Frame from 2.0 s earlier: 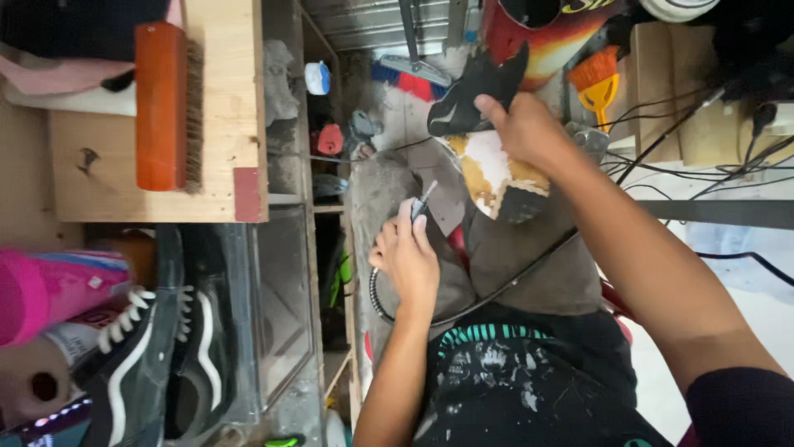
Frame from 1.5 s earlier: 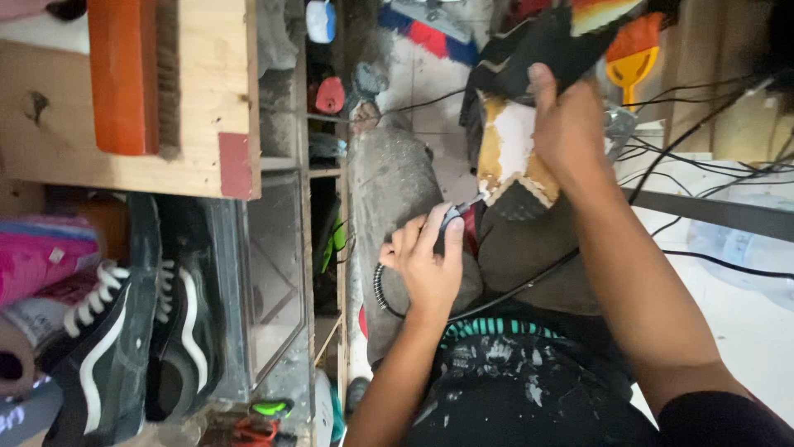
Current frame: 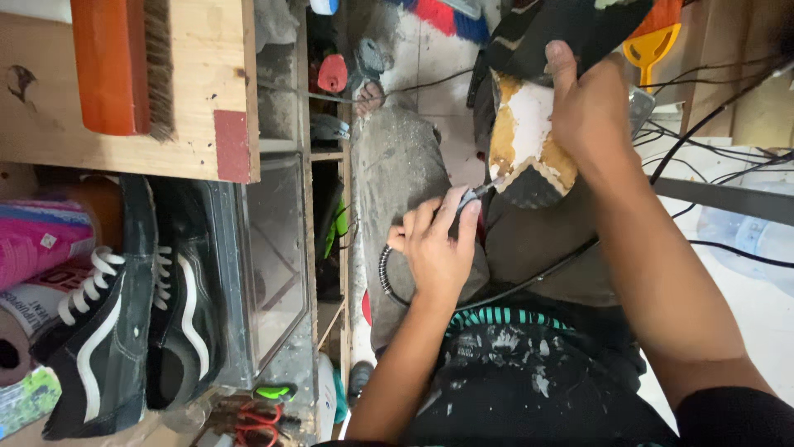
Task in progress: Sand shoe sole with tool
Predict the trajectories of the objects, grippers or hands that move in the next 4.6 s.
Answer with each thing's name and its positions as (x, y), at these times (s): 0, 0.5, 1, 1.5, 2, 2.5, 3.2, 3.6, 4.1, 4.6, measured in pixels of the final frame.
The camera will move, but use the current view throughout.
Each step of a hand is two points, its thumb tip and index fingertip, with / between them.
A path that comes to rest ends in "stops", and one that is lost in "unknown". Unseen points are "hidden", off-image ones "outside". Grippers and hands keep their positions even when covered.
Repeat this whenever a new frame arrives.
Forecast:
right hand: (560, 45)/(590, 63) (557, 47)/(583, 65) (555, 49)/(587, 53) (547, 57)/(584, 42) (547, 55)/(574, 68) (545, 58)/(584, 33) (552, 49)/(566, 56) (546, 48)/(577, 99) (545, 45)/(573, 86) (534, 48)/(565, 87)

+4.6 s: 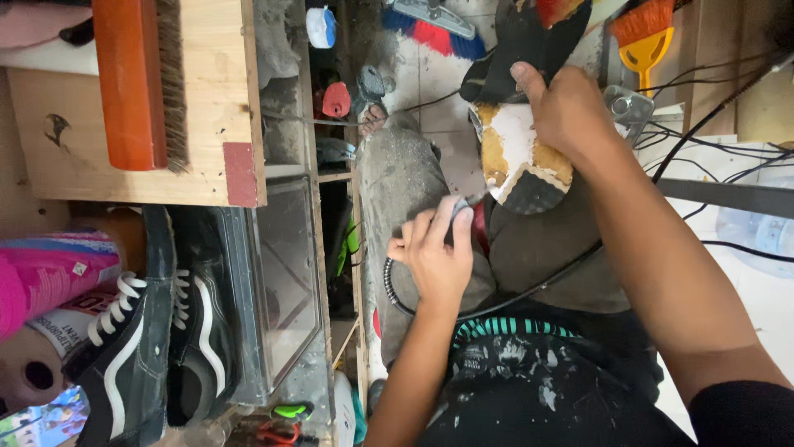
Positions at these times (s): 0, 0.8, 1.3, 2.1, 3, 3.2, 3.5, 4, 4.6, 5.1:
dark sneaker with peeling sole: (517, 112) (510, 114) (508, 113) (508, 110) (562, 103) (563, 117) (522, 148) (513, 150) (557, 188) (568, 208)
rotary sanding tool with flexible shaft: (460, 207) (466, 204) (464, 203) (463, 198) (435, 207) (436, 206) (398, 177) (405, 163) (454, 173) (368, 156)
left hand: (468, 213)/(461, 200) (470, 211)/(463, 198) (467, 208)/(460, 195) (469, 205)/(462, 193) (436, 211)/(426, 197) (449, 205)/(433, 203) (444, 178)/(412, 181) (433, 170)/(425, 176) (509, 195)/(472, 181) (374, 175)/(373, 161)
right hand: (518, 63)/(554, 97) (510, 68)/(547, 110) (506, 67)/(540, 113) (509, 69)/(546, 103) (594, 91)/(610, 88) (601, 117)/(598, 117) (564, 157)/(557, 170) (580, 160)/(578, 108) (591, 208)/(562, 136) (552, 223)/(625, 162)

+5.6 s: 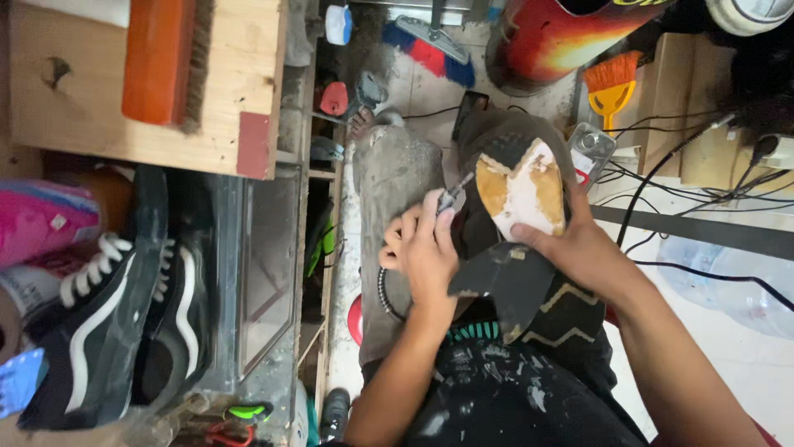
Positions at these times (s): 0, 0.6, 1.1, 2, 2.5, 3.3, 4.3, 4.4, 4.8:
rotary sanding tool with flexible shaft: (447, 202) (462, 198) (470, 195) (466, 192) (461, 186) stops
left hand: (447, 208)/(435, 192) (466, 201)/(456, 186) (473, 201)/(462, 187) (467, 194)/(456, 179) (463, 190)/(451, 175) stops
right hand: (493, 225)/(551, 170) (507, 210)/(560, 169) (508, 210)/(564, 170) (510, 212)/(561, 173) (511, 210)/(561, 173) (515, 210)/(563, 173) (524, 219)/(557, 175) stops

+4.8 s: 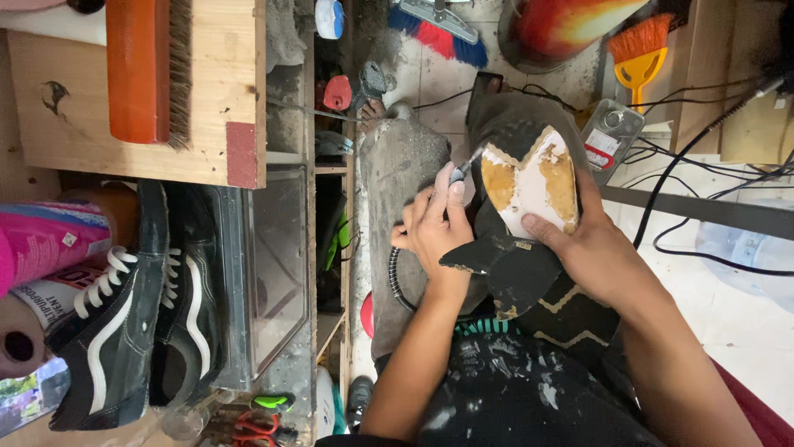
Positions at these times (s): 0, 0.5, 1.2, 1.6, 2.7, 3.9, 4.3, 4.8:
rotary sanding tool with flexible shaft: (457, 178) (456, 175) (457, 177) (461, 177) (459, 192) (471, 188) stops
left hand: (457, 188)/(453, 167) (457, 187)/(454, 167) (458, 188)/(455, 169) (460, 191)/(459, 170) (469, 202)/(463, 182) stops

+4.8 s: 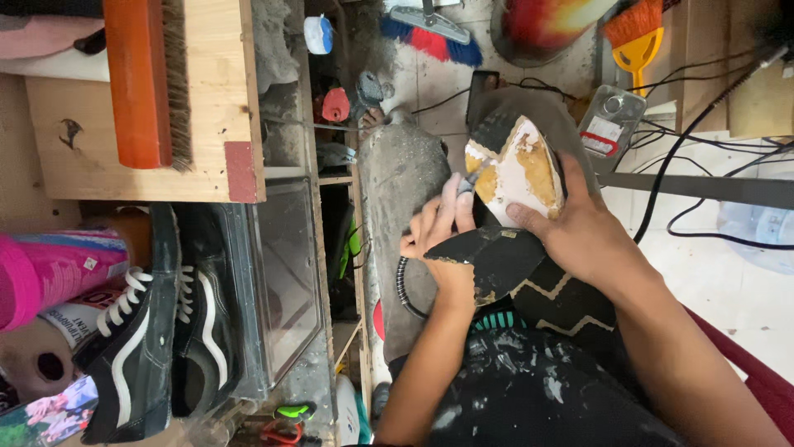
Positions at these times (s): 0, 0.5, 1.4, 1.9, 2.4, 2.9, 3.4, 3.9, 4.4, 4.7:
rotary sanding tool with flexible shaft: (465, 186) (451, 186) (475, 185) (479, 183) (485, 190) (484, 192) (483, 185) (488, 166) (488, 158) (466, 211)
left hand: (463, 197)/(457, 175) (455, 196)/(449, 174) (473, 199)/(471, 174) (482, 205)/(467, 172) (489, 203)/(471, 178) (486, 200)/(470, 189) (486, 195)/(475, 204) (491, 183)/(472, 164) (496, 169)/(476, 162) (471, 218)/(454, 201)
right hand: (513, 206)/(561, 153) (512, 206)/(561, 152) (511, 204)/(560, 149) (512, 205)/(563, 150) (517, 210)/(571, 153) (517, 211)/(559, 156) (517, 207)/(557, 156) (517, 208)/(554, 154) (535, 218)/(558, 161) (520, 205)/(563, 154)

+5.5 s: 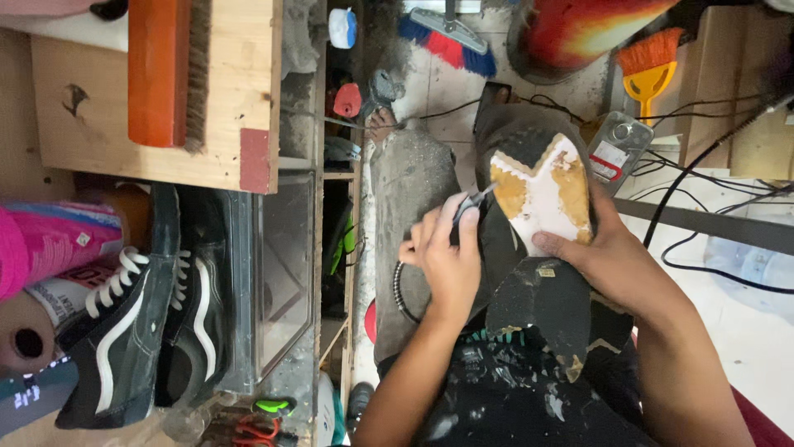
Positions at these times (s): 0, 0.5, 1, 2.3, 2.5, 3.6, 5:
dark sneaker with peeling sole: (546, 236) (547, 239) (544, 237) (548, 275) (555, 303) (658, 307) (538, 249)
rotary sanding tool with flexible shaft: (469, 205) (461, 182) (465, 150) (425, 187) (447, 217) (334, 211) (466, 255)
left hand: (472, 213)/(467, 198) (464, 186)/(463, 174) (487, 154)/(476, 173) (468, 258)/(454, 186) (516, 304)/(500, 215) (341, 247)/(347, 237) (472, 261)/(465, 248)
right hand: (538, 237)/(577, 173) (541, 239)/(569, 177) (537, 236)/(564, 181) (575, 283)/(539, 217) (572, 318)/(550, 175) (789, 237)/(776, 227) (534, 227)/(537, 232)

